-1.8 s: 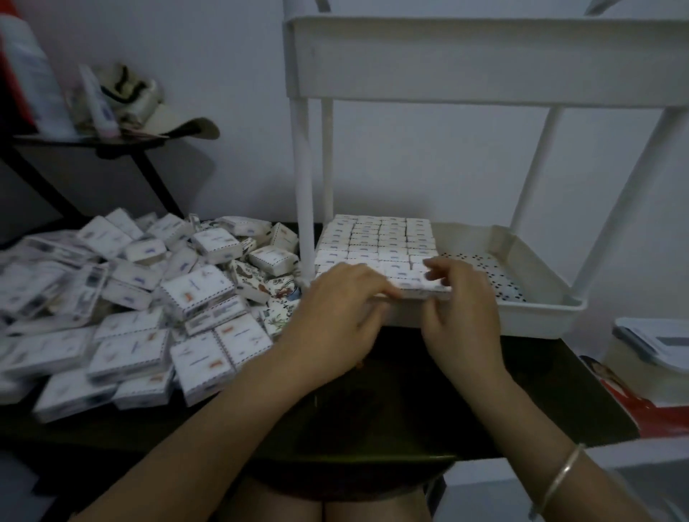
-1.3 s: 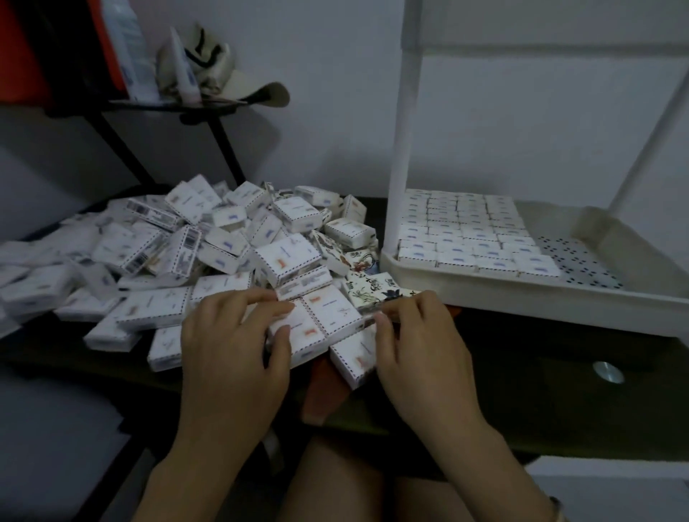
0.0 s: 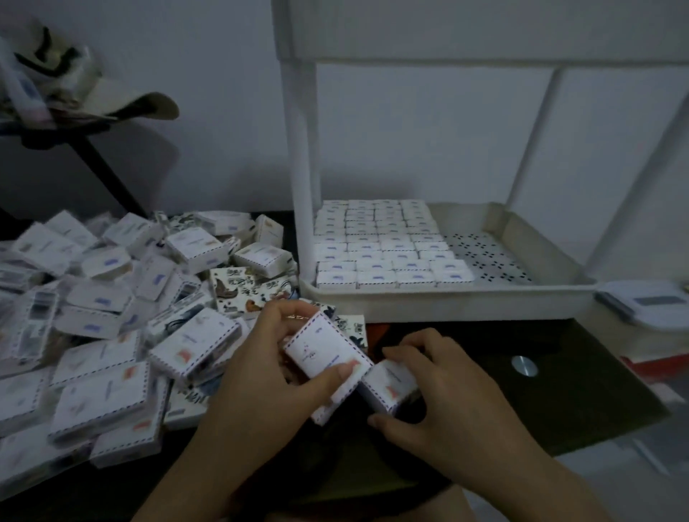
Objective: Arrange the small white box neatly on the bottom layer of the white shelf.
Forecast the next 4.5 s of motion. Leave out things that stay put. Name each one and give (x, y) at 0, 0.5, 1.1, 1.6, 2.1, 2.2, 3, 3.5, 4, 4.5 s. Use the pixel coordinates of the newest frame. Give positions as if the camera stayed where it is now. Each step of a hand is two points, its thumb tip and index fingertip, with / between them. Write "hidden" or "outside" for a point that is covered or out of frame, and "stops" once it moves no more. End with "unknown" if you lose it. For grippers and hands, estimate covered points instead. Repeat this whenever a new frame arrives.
small white box: (326, 358) (445, 271) (500, 267) (495, 276) stops
small white box: (388, 385) (494, 291) (527, 242) (490, 255) (483, 264) stops
small white box: (194, 342) (194, 342) (194, 342) (194, 342) (194, 342) (194, 342) (215, 333) (249, 321) (367, 282) (397, 240)
small white box: hidden (340, 393) (340, 393) (340, 393) (340, 393) (340, 393) (333, 384) (367, 398) (450, 328) (504, 218)
left hand: (356, 370)/(325, 312) (448, 274)/(433, 243) (502, 269)/(515, 236) (479, 269)/(481, 255) (426, 289)/(415, 258) (406, 285)/(396, 257) (210, 365)/(174, 343) (257, 339)/(226, 307) (367, 289)/(348, 244) (397, 237)/(392, 206)
right hand: (361, 416)/(369, 337) (513, 270)/(490, 286) (541, 233)/(527, 221) (493, 245)/(480, 241) (492, 253)/(475, 240) (493, 249)/(475, 225) (288, 413)/(317, 332) (322, 431)/(344, 360) (429, 362)/(442, 299) (477, 209)/(504, 204)

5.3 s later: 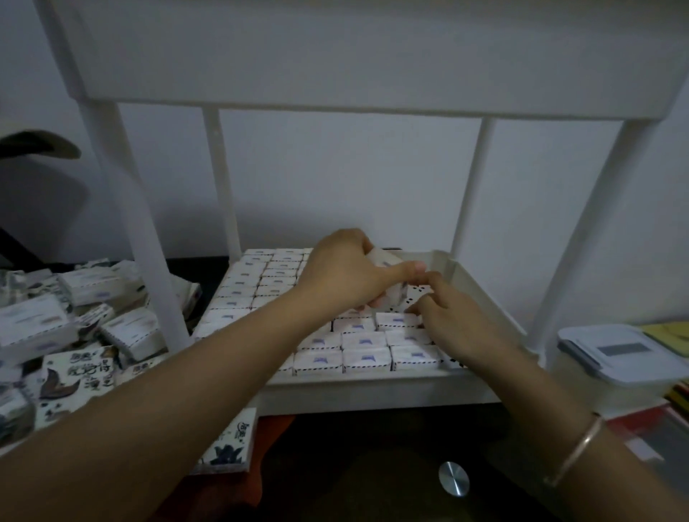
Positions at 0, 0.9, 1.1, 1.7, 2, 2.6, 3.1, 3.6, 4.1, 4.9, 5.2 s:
small white box: (386, 271) (390, 308) stops
small white box: (15, 470) (15, 470) (15, 470) (28, 485) (23, 490) (46, 492) (257, 410) (306, 281) (363, 248) (382, 246) (391, 263)
small white box: (32, 326) (32, 326) (32, 326) (32, 326) (28, 316) (116, 372) (377, 305) (403, 268) (396, 275) (398, 290) (388, 296)
left hand: (426, 257)/(379, 260) (354, 271)/(345, 304) (258, 358)/(264, 374) outside/(30, 487) outside/(22, 441) outside/(74, 431) (263, 441)/(286, 372) (318, 283)/(331, 262) (349, 208)/(368, 240) (385, 243)/(377, 243) (391, 269)/(393, 246)
right hand: (422, 291)/(404, 277) (396, 292)/(392, 291) (373, 277)/(372, 244) (75, 384)/(42, 361) (17, 314)/(85, 292) (125, 380)/(123, 327) (396, 299)/(375, 267) (426, 247)/(398, 239) (400, 272)/(406, 256) (409, 292)/(401, 270) (429, 289)/(404, 279)

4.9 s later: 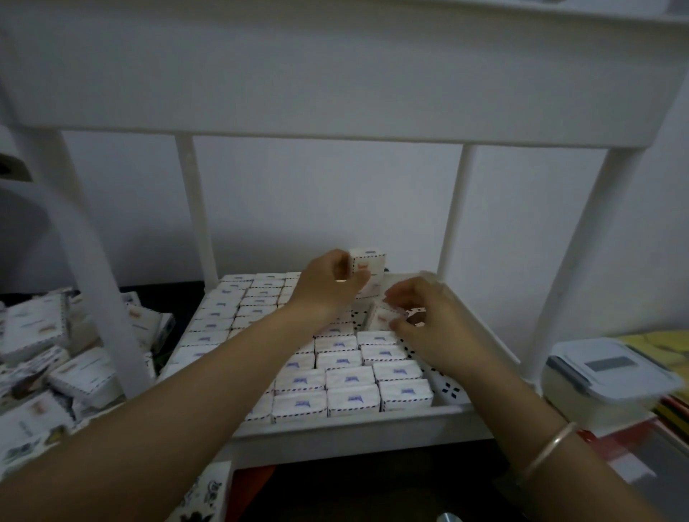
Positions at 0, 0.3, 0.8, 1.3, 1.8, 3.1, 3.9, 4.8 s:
small white box: (367, 271) (377, 289) (373, 314) stops
small white box: hidden hidden hidden hidden outside (94, 436) (289, 337) (364, 250)
small white box: (86, 376) (86, 376) (86, 376) (86, 376) hidden (244, 384) (392, 263) (365, 299)
left hand: (370, 268)/(362, 267) (378, 295)/(378, 270) (365, 296)/(377, 297) (169, 478)/(209, 465) outside (78, 470)/(143, 372) (275, 357)/(305, 316) (365, 233)/(357, 225)
right hand: (397, 319)/(388, 296) (417, 315)/(391, 306) (414, 324)/(384, 307) (268, 363)/(223, 332) (59, 404)/(42, 351) (219, 428)/(230, 352) (376, 249)/(385, 245) (371, 291)/(366, 289)

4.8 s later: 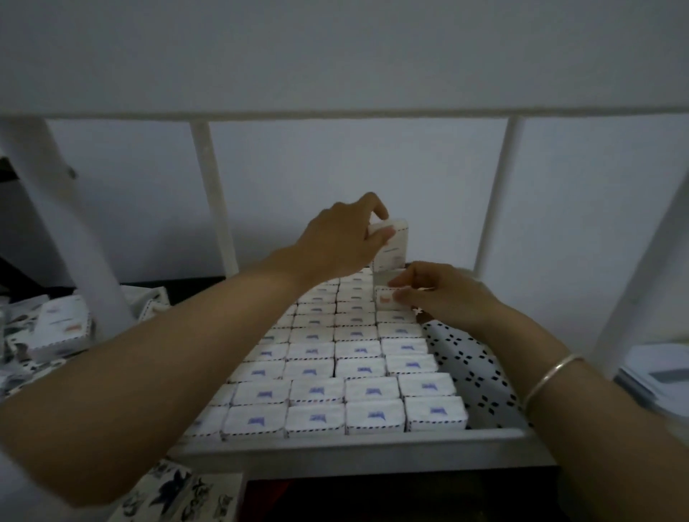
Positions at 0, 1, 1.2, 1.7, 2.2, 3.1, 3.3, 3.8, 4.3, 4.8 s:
small white box: (390, 245) (393, 293) hidden hidden hidden hidden hidden hidden (392, 296) (392, 296)
small white box: hidden hidden hidden hidden outside outside outside (301, 311) (347, 248) (398, 268)
small white box: hidden hidden hidden outside outside (57, 420) (236, 376) (411, 253) (389, 280) (391, 286)
left hand: (392, 227)/(383, 218) (380, 285)/(395, 281) (335, 290)/(361, 275) outside outside outside outside/(78, 458) (283, 271)/(312, 302) (347, 243)/(338, 236) (396, 264)/(400, 249)
right hand: (397, 291)/(393, 288) (425, 266)/(408, 234) (362, 263)/(353, 237) outside outside/(0, 384) (97, 388)/(113, 367) (254, 343)/(258, 327) (421, 241)/(412, 228) (406, 278)/(384, 277) (410, 275)/(413, 270)

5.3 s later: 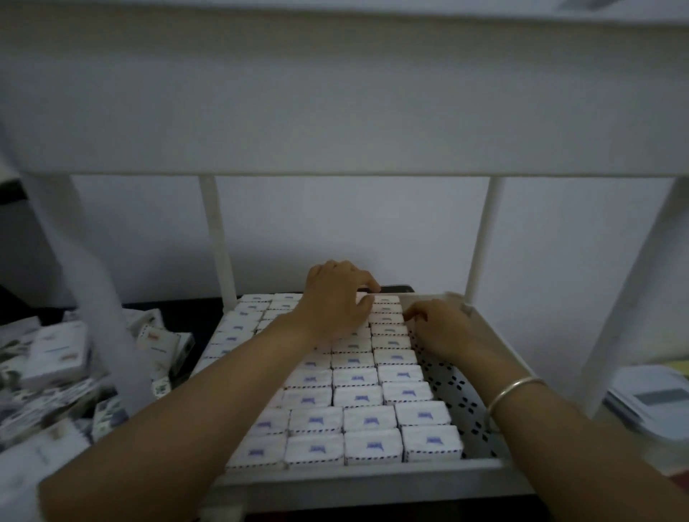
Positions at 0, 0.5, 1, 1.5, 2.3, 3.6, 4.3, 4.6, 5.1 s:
small white box: outside outside outside outside outside (377, 327) (365, 308) (367, 294) (426, 310)
small white box: hidden hidden hidden outside (186, 469) (405, 268) (390, 299) (395, 299) hidden
left hand: (373, 290)/(381, 284) (121, 508)/(160, 497) outside outside outside/(42, 485) (388, 289)/(397, 301) (361, 267)/(380, 280) (348, 277)/(362, 258) (412, 322)/(421, 285)
right hand: (419, 315)/(400, 315) (151, 449)/(127, 512) outside outside (211, 449)/(211, 385) (405, 271)/(412, 232) (391, 290)/(377, 291) (407, 284)/(383, 280) (419, 299)/(426, 280)

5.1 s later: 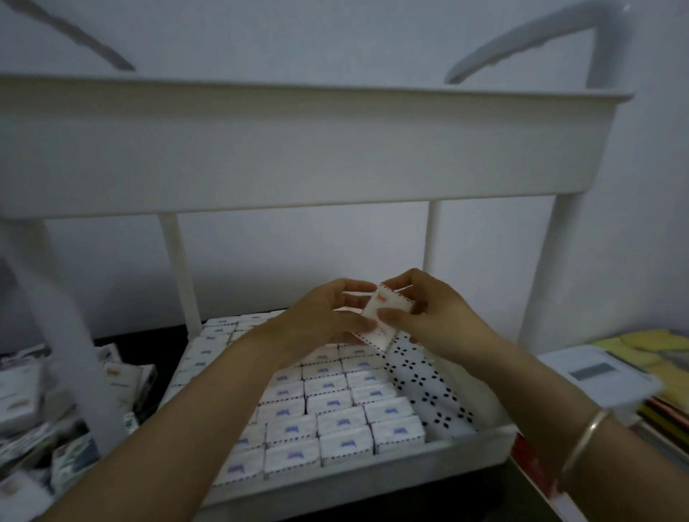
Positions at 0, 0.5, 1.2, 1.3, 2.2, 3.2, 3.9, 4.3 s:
small white box: (384, 316) (460, 383) (443, 424) stops
small white box: outside outside outside outside hidden outside (326, 435) (346, 359)
small white box: hidden hidden hidden hidden outside (76, 478) (447, 378) (437, 373)
left hand: (372, 328)/(378, 294) (379, 341)/(386, 319) outside outside unknown
right hand: (378, 307)/(382, 289) (448, 362)/(437, 338) outside/(187, 499) outside outside (87, 482)/(27, 431) (451, 361)/(429, 335) (434, 364)/(419, 338)

